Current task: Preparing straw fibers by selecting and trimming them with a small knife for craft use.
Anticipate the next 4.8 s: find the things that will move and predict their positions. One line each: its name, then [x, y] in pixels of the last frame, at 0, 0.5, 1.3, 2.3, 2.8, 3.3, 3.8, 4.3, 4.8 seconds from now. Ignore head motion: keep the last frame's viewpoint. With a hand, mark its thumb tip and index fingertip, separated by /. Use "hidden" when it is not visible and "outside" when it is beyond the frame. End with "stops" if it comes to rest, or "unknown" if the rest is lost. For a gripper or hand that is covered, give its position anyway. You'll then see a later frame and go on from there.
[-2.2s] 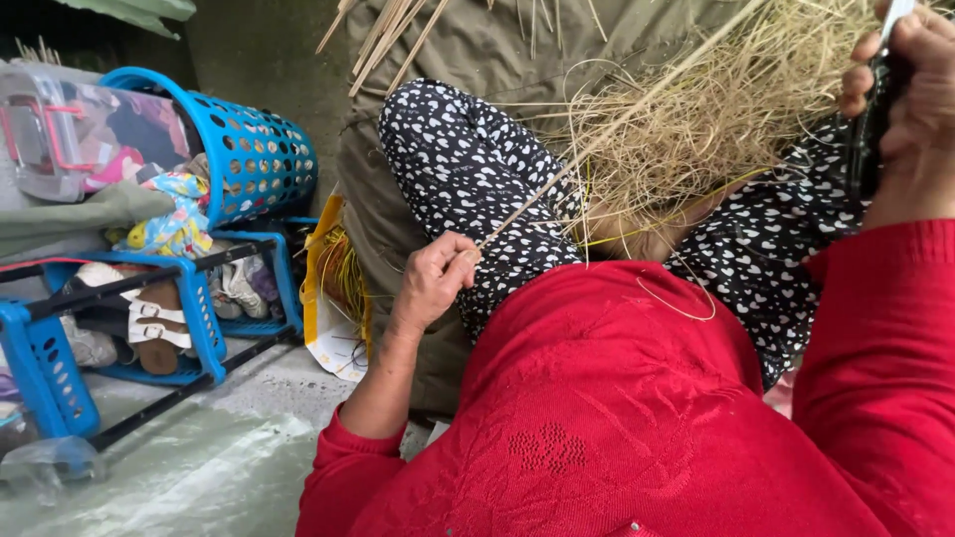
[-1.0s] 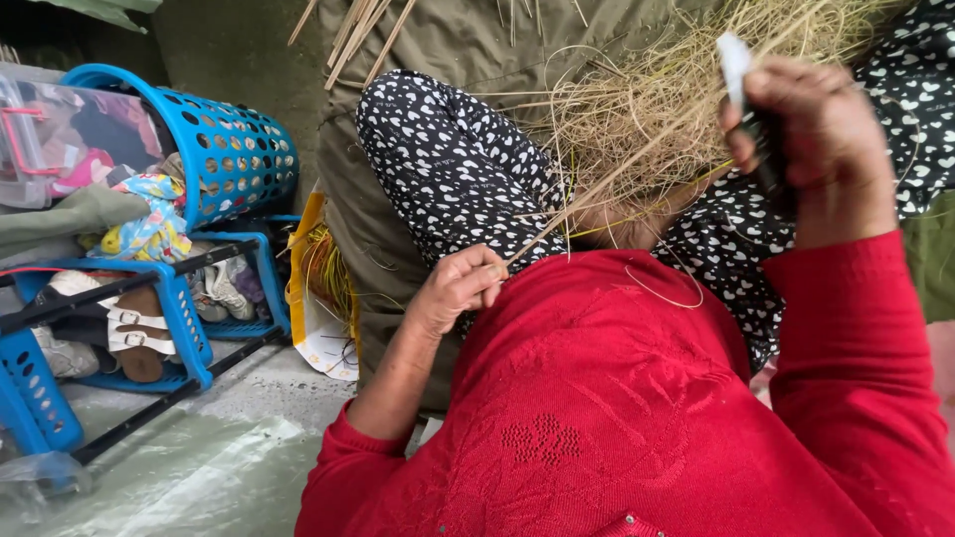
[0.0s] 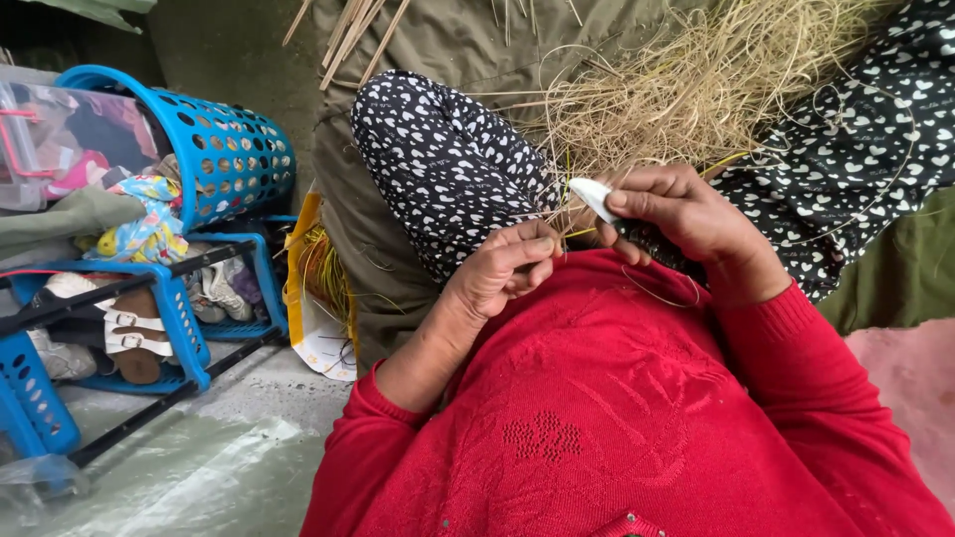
small knife with black handle: [630, 227] [686, 185] [936, 62] [662, 203] [639, 222] [742, 166] [615, 246] [666, 204] [740, 155]
long thin straw strip: [709, 149] [669, 168] [588, 128] [713, 96] [709, 94] [728, 121] [713, 109] [705, 131] [681, 153]
left hand: [551, 241]/[558, 246] [512, 276]/[517, 280] [442, 275]/[449, 273] [549, 241]/[552, 244] [570, 226]/[573, 227] [533, 269]/[538, 267] [573, 221]/[575, 222] [550, 246]/[553, 249] [509, 273]/[515, 271]
right hand: [617, 198]/[593, 202] [674, 157]/[660, 167] [941, 106]/outside [657, 178]/[634, 180] [633, 197]/[613, 204] [731, 126]/[726, 144] [603, 221]/[584, 223] [660, 177]/[648, 189] [733, 120]/[713, 120]

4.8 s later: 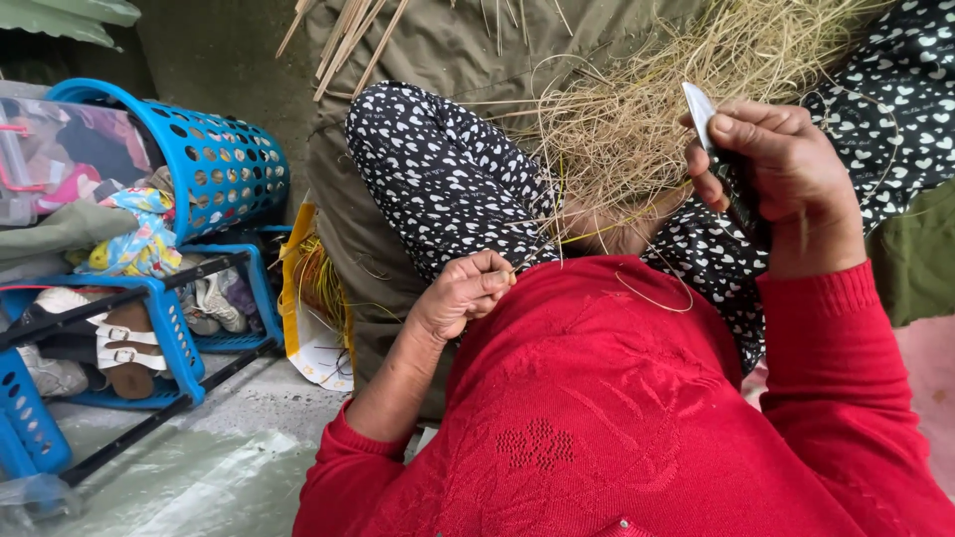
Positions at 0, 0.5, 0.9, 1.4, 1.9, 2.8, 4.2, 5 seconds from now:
small knife with black handle: [725, 163] [611, 213] [649, 185] [800, 115] [584, 238] [805, 116] [603, 235] [753, 139]
long thin straw strip: [668, 161] [674, 120] [655, 113] [578, 109] [627, 99] [562, 105] [609, 91] [605, 159]
left hand: [503, 280]/[508, 278] [556, 213]/[561, 217] [526, 214]/[530, 219] [475, 230]/[475, 229] [540, 212]/[538, 222] [479, 231]/[483, 233] [531, 223]/[540, 220] [460, 252]/[467, 251]
right hand: [717, 129]/[698, 129] [596, 179]/[591, 195] [636, 140]/[633, 154] [821, 47]/[812, 52] [564, 202]/[557, 210] [839, 48]/[818, 33] [590, 211]/[562, 177] [763, 84]/[750, 85]

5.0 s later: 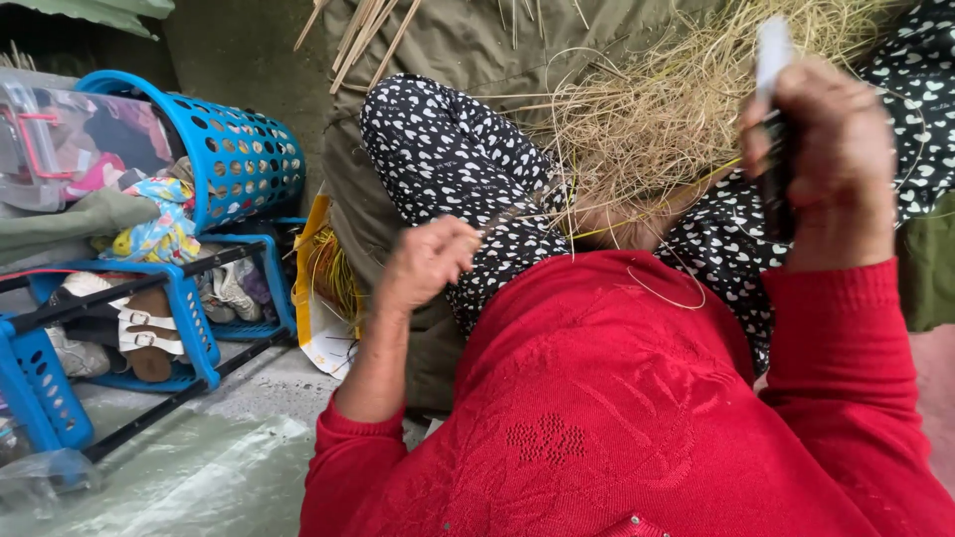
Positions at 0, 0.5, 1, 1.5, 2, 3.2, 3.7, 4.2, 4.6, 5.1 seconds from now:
small knife with black handle: [774, 128] [654, 216] [768, 134] [706, 151] [633, 219] [735, 145] [654, 221] [741, 157] [636, 238] [715, 182]
long thin straw strip: [619, 149] [345, 114] [704, 101] [696, 104] [710, 111] [687, 137] [710, 133] [685, 156] [712, 132] [694, 161]
left hand: [470, 244]/[477, 242] [373, 109]/[366, 106] [488, 168]/[489, 163] [549, 223]/[558, 215] [569, 211]/[578, 207] [537, 250]/[546, 249] [567, 234]/[574, 241] [526, 264]/[533, 268] [567, 234]/[577, 231] [537, 263]/[545, 266]
right hand: [786, 70]/[773, 72] [641, 186]/[615, 147] [783, 78]/[775, 80] [701, 107]/[685, 95] [624, 194]/[598, 193] [725, 108]/[703, 89] [644, 194]/[633, 208] [729, 125]/[710, 125] [618, 211]/[593, 204] [704, 158]/[691, 168]

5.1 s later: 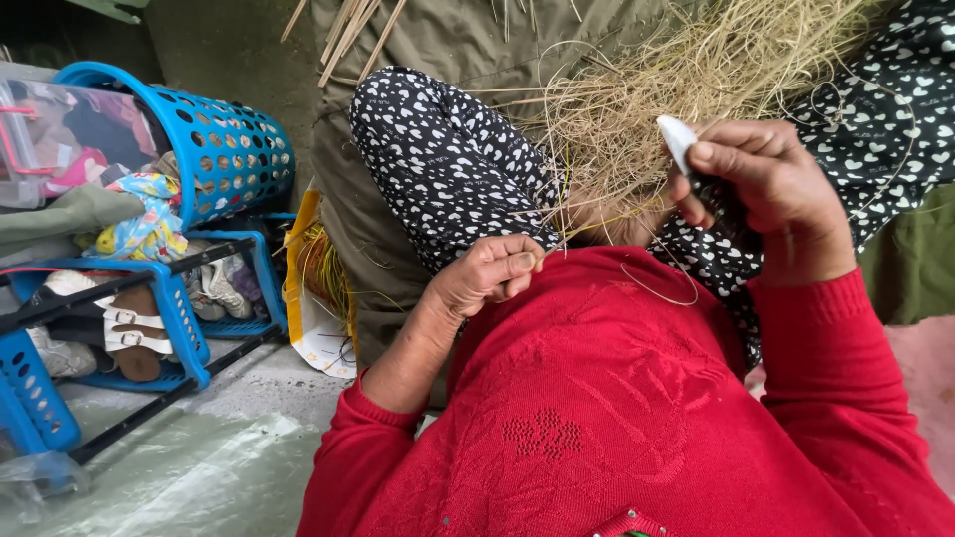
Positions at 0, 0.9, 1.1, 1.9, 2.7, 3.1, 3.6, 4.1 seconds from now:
small knife with black handle: [707, 182] [652, 210] [711, 173] [604, 220] [693, 156] [814, 97] [662, 170] [670, 158]
long thin straw strip: [686, 161] [687, 133] [669, 150] [663, 95] [635, 126] [501, 101] [680, 102] [785, 166]
left hand: [530, 263]/[538, 266] [552, 225]/[562, 227] [515, 245]/[527, 248] [544, 193]/[554, 192] [494, 224]/[494, 224] [410, 224]/[412, 220] [571, 185]/[579, 183] [565, 216]/[567, 215]
right hand: [697, 158]/[684, 168] [637, 171]/[625, 190] [696, 139]/[682, 141] [584, 189]/[566, 177] [684, 108]/[683, 125] [854, 27]/[839, 45] [686, 159]/[687, 138] [786, 153]/[774, 154]

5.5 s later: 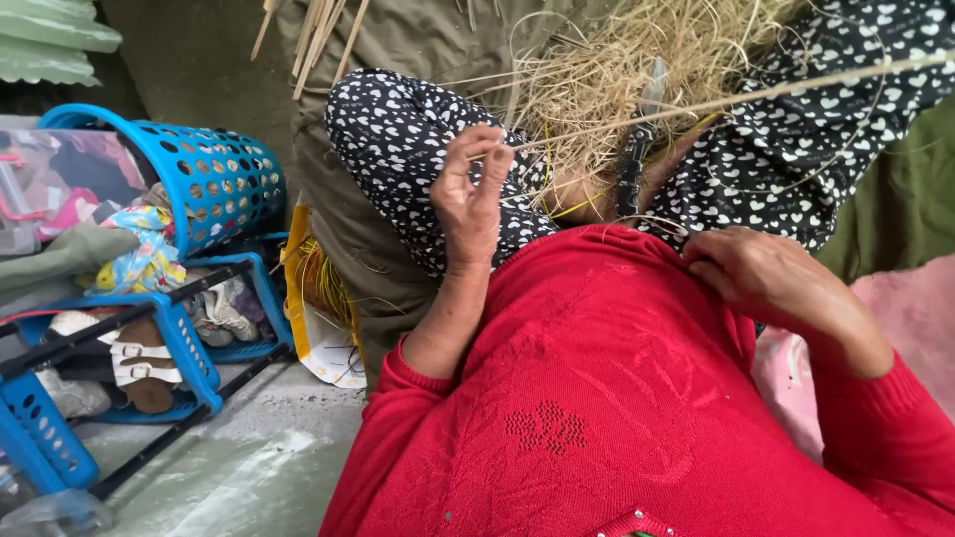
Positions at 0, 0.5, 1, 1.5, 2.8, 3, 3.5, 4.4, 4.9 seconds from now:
small knife with black handle: [640, 137] [640, 137] [640, 137] [640, 137] [640, 137] [640, 137] [607, 130] [606, 121] [641, 112]
long thin straw strip: [716, 104] [752, 180] [767, 195] [708, 201] hidden hidden hidden hidden hidden
left hand: [508, 154]/[504, 155] [633, 210]/[633, 207] [626, 179]/[629, 181] [581, 167]/[586, 169] unknown
right hand: [700, 273]/[694, 270] [658, 218]/[657, 208] [638, 195]/[630, 194] [631, 185]/[624, 188] [672, 175]/[662, 175] [662, 149]/[650, 158] [620, 138]/[640, 110] [625, 138]/[652, 92] [667, 127]/[704, 49]

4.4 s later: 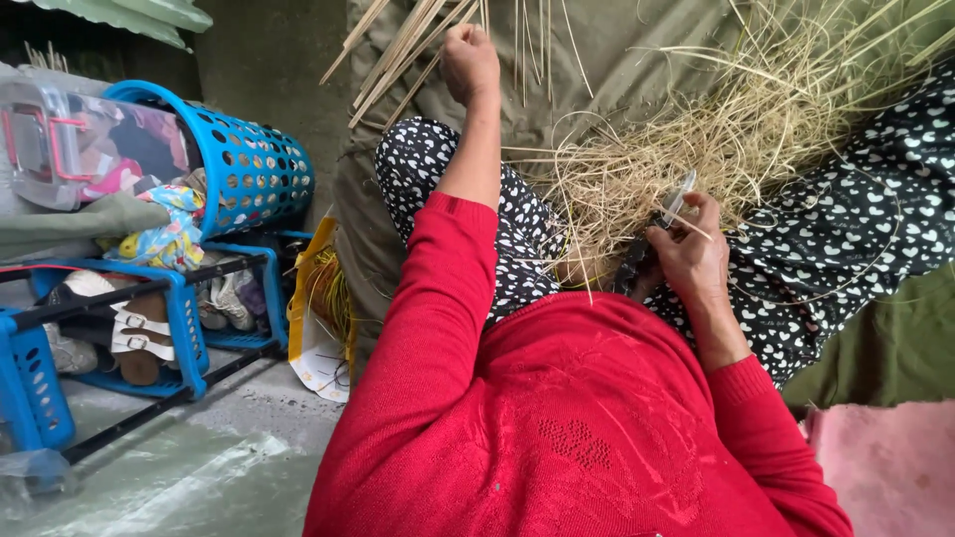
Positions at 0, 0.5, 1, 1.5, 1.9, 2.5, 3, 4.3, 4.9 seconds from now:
small knife with black handle: [658, 227] [697, 232] [741, 326] [779, 355] [710, 325] [654, 340] [674, 365] [832, 275] [646, 356]
long thin straw strip: [483, 15] [473, 18] [467, 89] [689, 236] [674, 229] [692, 171] [730, 189] [709, 240] [737, 193]
left hand: [474, 31]/[478, 33] [473, 40]/[481, 43] [465, 146]/[469, 134] [498, 314]/[506, 306] [518, 310]/[531, 288] [585, 257]/[594, 250] [590, 281]/[602, 272] [516, 323]/[526, 319] [589, 276]/[592, 265]
right hand: [655, 232]/[687, 198] [698, 234]/[741, 176] [721, 289]/[744, 223] [735, 251]/[725, 198] [672, 229]/[654, 229] [632, 259]/[616, 226] [639, 286]/[614, 259] [845, 175]/[821, 160] [622, 284]/[599, 255]

